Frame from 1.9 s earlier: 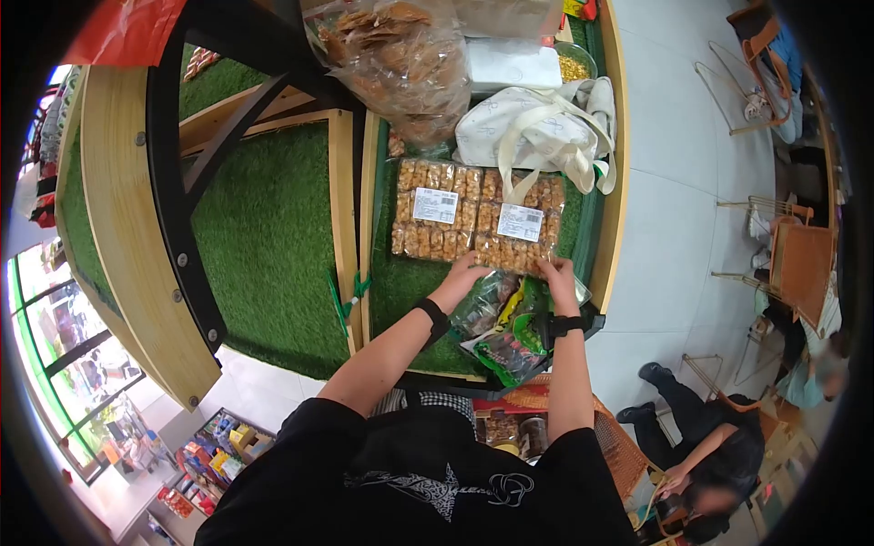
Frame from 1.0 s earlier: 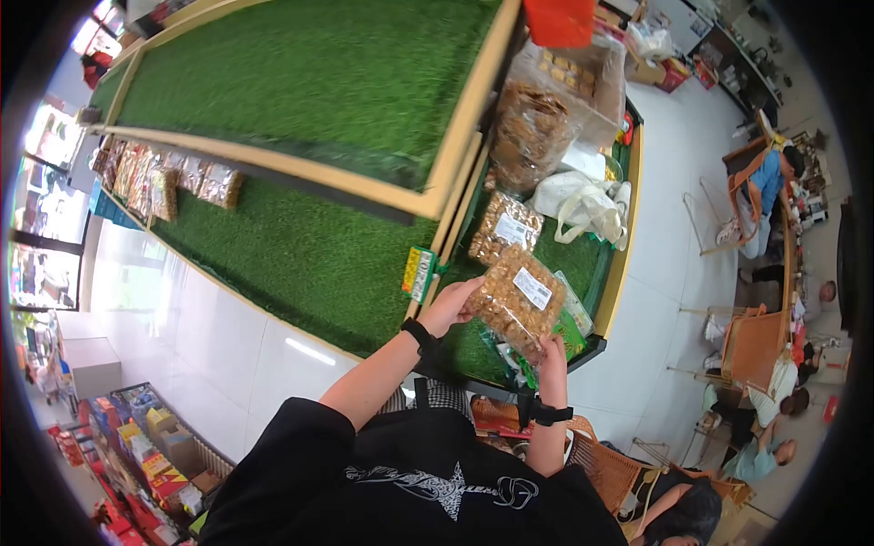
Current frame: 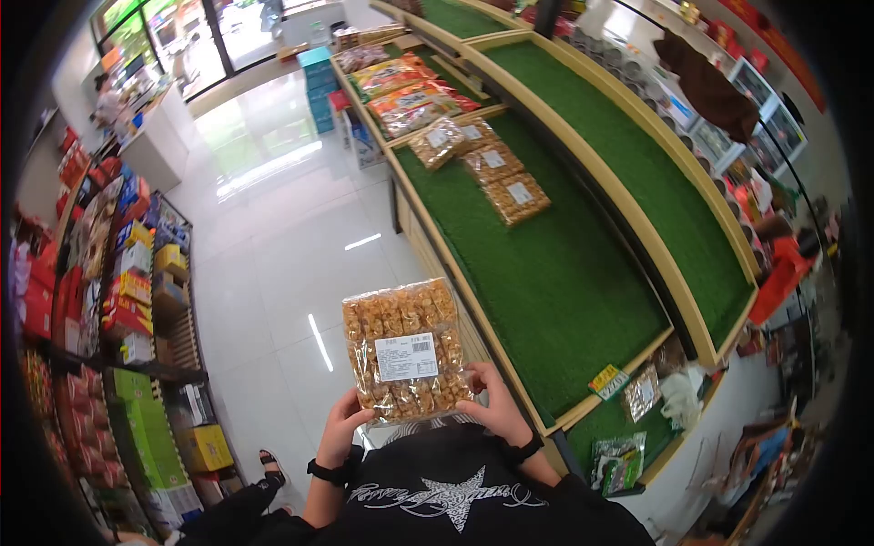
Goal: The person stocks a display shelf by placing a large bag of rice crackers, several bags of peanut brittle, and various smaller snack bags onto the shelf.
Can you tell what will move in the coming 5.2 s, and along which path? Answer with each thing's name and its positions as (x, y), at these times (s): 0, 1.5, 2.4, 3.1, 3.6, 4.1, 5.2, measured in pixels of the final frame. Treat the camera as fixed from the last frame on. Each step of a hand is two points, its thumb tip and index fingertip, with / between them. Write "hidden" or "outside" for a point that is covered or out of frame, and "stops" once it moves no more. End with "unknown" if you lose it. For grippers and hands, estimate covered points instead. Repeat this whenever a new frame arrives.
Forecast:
clear pack of peanut brittle: (406, 351) (447, 157) (464, 180) (463, 171) stops
left hand: (373, 412)/(374, 386) (417, 143)/(424, 145) (451, 164)/(454, 157) (441, 161)/(446, 159) (460, 212)/(466, 215) (513, 319)/(521, 324) (597, 386)/(597, 386)
right hand: (459, 404)/(468, 368) (459, 161)/(482, 157) (466, 179)/(478, 192) (463, 180)/(473, 194) (487, 273)/(500, 272) (438, 437)/(453, 442) (594, 451)/(595, 446)

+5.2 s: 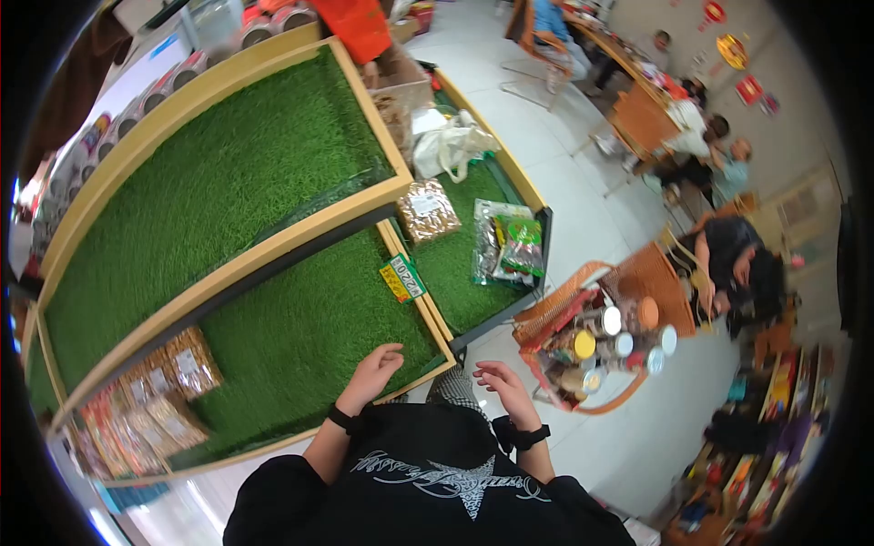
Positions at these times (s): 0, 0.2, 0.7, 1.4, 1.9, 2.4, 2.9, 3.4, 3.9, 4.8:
clear pack of peanut brittle: (426, 210) (426, 210) (426, 210) (442, 220) (456, 244) (436, 450) (406, 541) outside (234, 514) (168, 430)
left hand: (400, 360)/(400, 348) (402, 337)/(400, 328) (455, 215)/(435, 223) (433, 237)/(433, 249) (449, 283)/(443, 282) (465, 503)/(432, 484) outside outside outside/(262, 537) (168, 458)/(160, 437)
right hand: (486, 376)/(479, 365) (491, 313)/(483, 306) (485, 216)/(481, 218) (472, 218)/(474, 226) (504, 242)/(505, 244) (503, 428)/(483, 410) (453, 517)/(421, 505) (330, 532)/(291, 512) (260, 493)/(231, 471) (205, 446)/(206, 419)

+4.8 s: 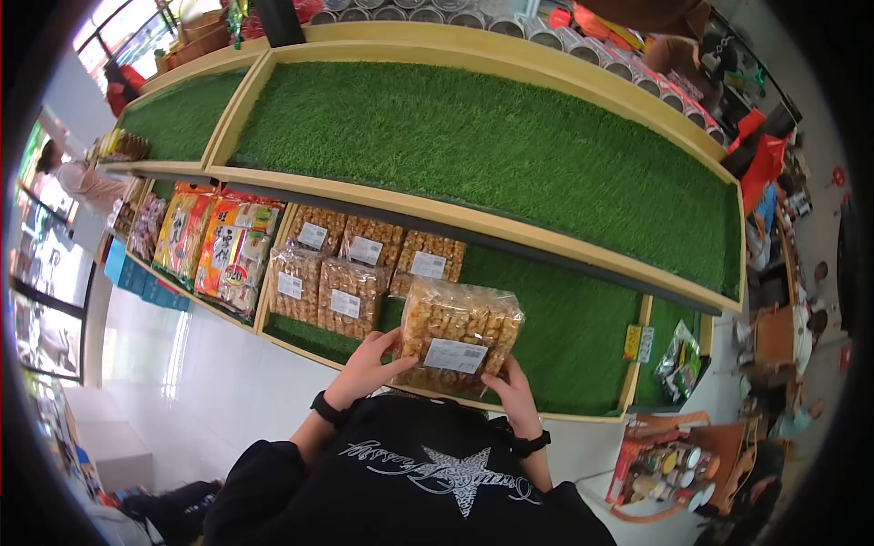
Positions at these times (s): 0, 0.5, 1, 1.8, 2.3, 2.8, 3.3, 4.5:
clear pack of peanut brittle: (457, 339) (419, 329) (414, 310) (411, 320) stops
left hand: (413, 363)/(405, 329) (394, 332)/(391, 311) (392, 310)/(384, 303) (381, 311)/(381, 307) (338, 292)/(320, 283) (342, 295)/(326, 285) (385, 312)/(386, 301) (585, 499)/(589, 492)
right hand: (482, 379)/(492, 352) (441, 351)/(455, 333) (424, 326)/(448, 320) (426, 337)/(447, 331) (425, 340)/(447, 335) (424, 336)/(445, 334) (457, 358)/(465, 351) outside

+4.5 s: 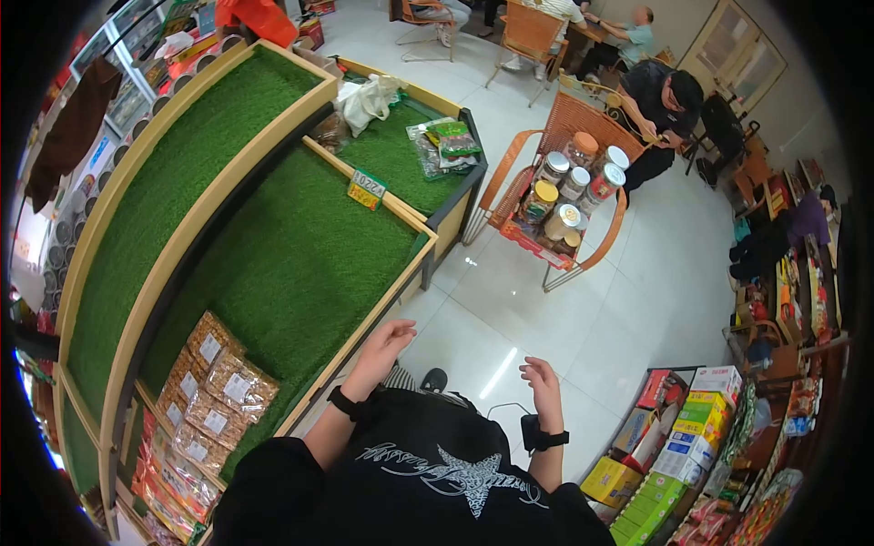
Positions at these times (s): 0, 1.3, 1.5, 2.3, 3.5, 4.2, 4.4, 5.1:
green snack bag: (455, 142) (455, 142) (455, 142) (451, 143) (438, 118) (435, 139) (422, 171) (388, 287)
left hand: (408, 337)/(413, 326) (416, 164)/(417, 163) (412, 139)/(411, 140) (448, 151)/(442, 156) (437, 113)/(434, 116) (453, 122)/(434, 126) (437, 162)/(413, 167) (404, 314)/(393, 319)
right hand: (530, 369)/(526, 359) (499, 175)/(490, 180) (490, 132)/(480, 137) (477, 148)/(477, 152) (457, 106)/(451, 110) (458, 127)/(435, 125) (452, 154)/(420, 142) (403, 270)/(387, 264)

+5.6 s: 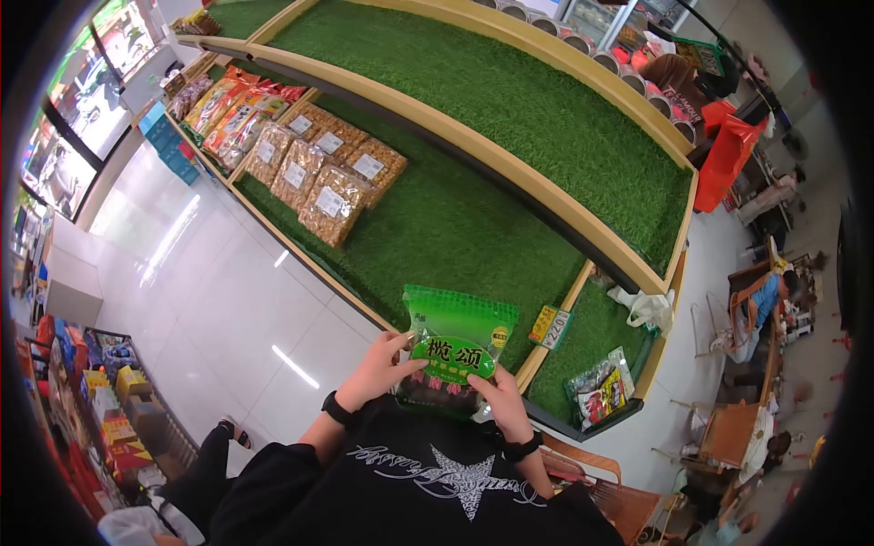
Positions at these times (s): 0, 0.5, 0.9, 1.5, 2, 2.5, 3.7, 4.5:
green snack bag: (455, 351) (442, 307) (389, 275) (391, 238) (395, 228) stops
left hand: (423, 366)/(418, 337) (403, 286)/(406, 284) (358, 256)/(360, 256) (363, 230)/(367, 229) (384, 266)/(389, 248) (368, 287)/(385, 256) (521, 418)/(528, 412) (602, 400)/(605, 397)
right hand: (471, 377)/(468, 363) (453, 335)/(456, 321) (403, 288)/(406, 281) (393, 246)/(403, 244) (408, 305)/(416, 309) (443, 364)/(442, 360) (540, 498)/(537, 489) (605, 456)/(599, 448)

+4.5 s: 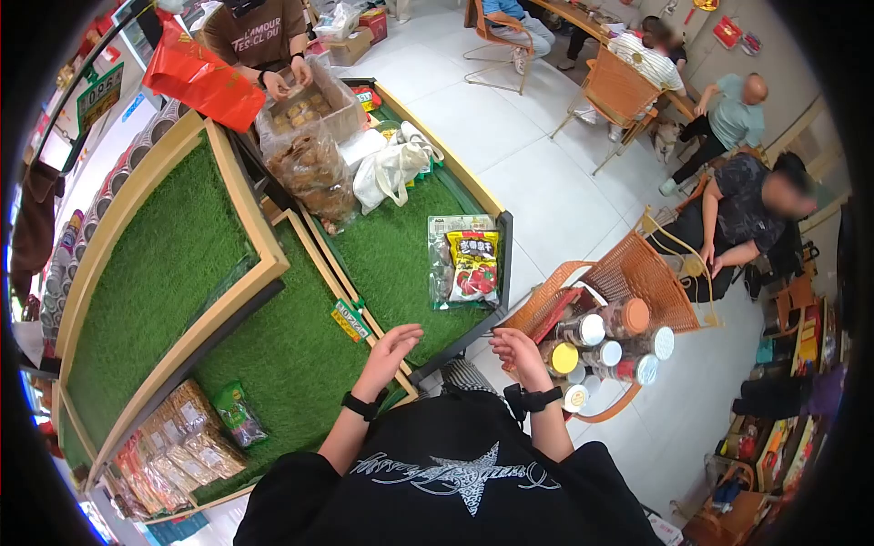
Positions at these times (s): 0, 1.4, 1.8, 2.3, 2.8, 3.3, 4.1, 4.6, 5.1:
yellow dried plum bag: (472, 266) (473, 262) (450, 295) (391, 318) (308, 416) (301, 435) (256, 397) (255, 390) (261, 388)
left hand: (412, 341)/(417, 327) (469, 281)/(472, 272) (450, 326)/(454, 311) (389, 375)/(388, 353) (297, 439)/(303, 431) (294, 456)/(300, 451) (249, 412)/(245, 405) (277, 410)/(258, 392) (288, 411)/(263, 389)
right hand: (507, 335)/(497, 333) (485, 280)/(479, 289) (464, 297)/(452, 305) (415, 325)/(407, 319) (323, 422)/(320, 402) (313, 439)/(305, 429) (259, 404)/(267, 383) (325, 400)/(337, 387) (334, 390)/(339, 390)

